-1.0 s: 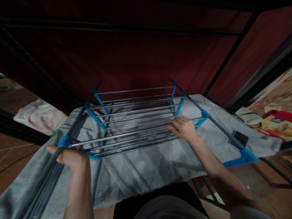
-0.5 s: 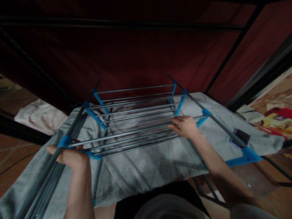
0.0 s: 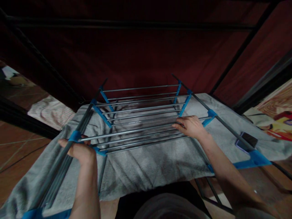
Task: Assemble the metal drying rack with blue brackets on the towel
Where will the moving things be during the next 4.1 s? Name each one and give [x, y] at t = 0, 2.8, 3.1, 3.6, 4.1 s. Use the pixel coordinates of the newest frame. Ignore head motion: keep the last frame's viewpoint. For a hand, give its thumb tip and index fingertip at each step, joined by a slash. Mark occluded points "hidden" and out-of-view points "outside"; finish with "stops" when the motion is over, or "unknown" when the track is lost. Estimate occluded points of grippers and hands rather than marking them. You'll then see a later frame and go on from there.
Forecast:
left hand: [58, 141]/[75, 140] [101, 173]/[98, 169] [102, 171]/[101, 165] [106, 167]/[104, 162] [108, 164]/[107, 164]
right hand: [172, 125]/[181, 127] [211, 158]/[208, 154] [209, 156]/[205, 152] [204, 152]/[200, 148] [197, 148]/[194, 145]

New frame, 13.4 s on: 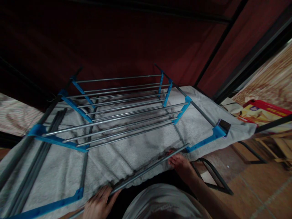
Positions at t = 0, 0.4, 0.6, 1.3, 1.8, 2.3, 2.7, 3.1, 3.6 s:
left hand: [113, 195]/[117, 190] [112, 193]/[114, 188] [115, 192]/[114, 187] [119, 188]/[115, 185] [120, 187]/[119, 184] [125, 185]/[125, 181] [126, 184]/[126, 180] [129, 181]/[129, 180] [133, 180]/[134, 178]
right hand: [177, 157]/[173, 154] [177, 157]/[172, 155] [177, 158]/[174, 158] [178, 157]/[176, 158] [178, 157]/[176, 158] [197, 153]/[196, 151] [192, 154]/[189, 146] [191, 151]/[189, 146] [190, 150]/[189, 145]

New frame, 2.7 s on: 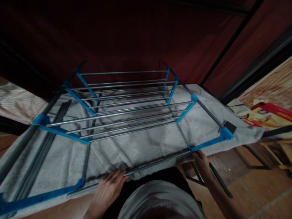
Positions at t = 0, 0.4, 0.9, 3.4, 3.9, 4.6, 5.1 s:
gray metal rod: [137, 170] [138, 169] [139, 169] [147, 168] [147, 168] [135, 172] [140, 170]
left hand: [126, 178]/[126, 174] [129, 175]/[128, 174] [133, 175]/[134, 172] [176, 124]/[178, 121] [177, 124]/[180, 122] [166, 158]/[168, 152] [156, 168]/[162, 162]
right hand: [193, 154]/[191, 146] [192, 151]/[191, 146] [192, 150]/[191, 145] [200, 140]/[198, 147] [200, 140]/[197, 147] [200, 142]/[194, 143] [197, 148]/[195, 146]

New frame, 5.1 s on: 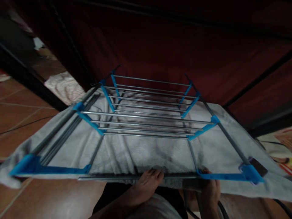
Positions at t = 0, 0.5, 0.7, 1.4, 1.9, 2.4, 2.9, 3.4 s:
gray metal rod: [139, 177] [150, 177] [150, 178] [148, 177] [148, 175] stops
left hand: [156, 181]/[163, 178] [142, 185]/[145, 180] [144, 186]/[148, 178] [82, 178]/[87, 171] [80, 178]/[86, 173] [81, 178]/[87, 172] [85, 178]/[89, 171] [87, 178]/[91, 170]
right hand: [207, 177]/[205, 174] [165, 188]/[162, 180] [153, 184]/[148, 174] [153, 184]/[147, 176] [156, 181]/[150, 176] stops

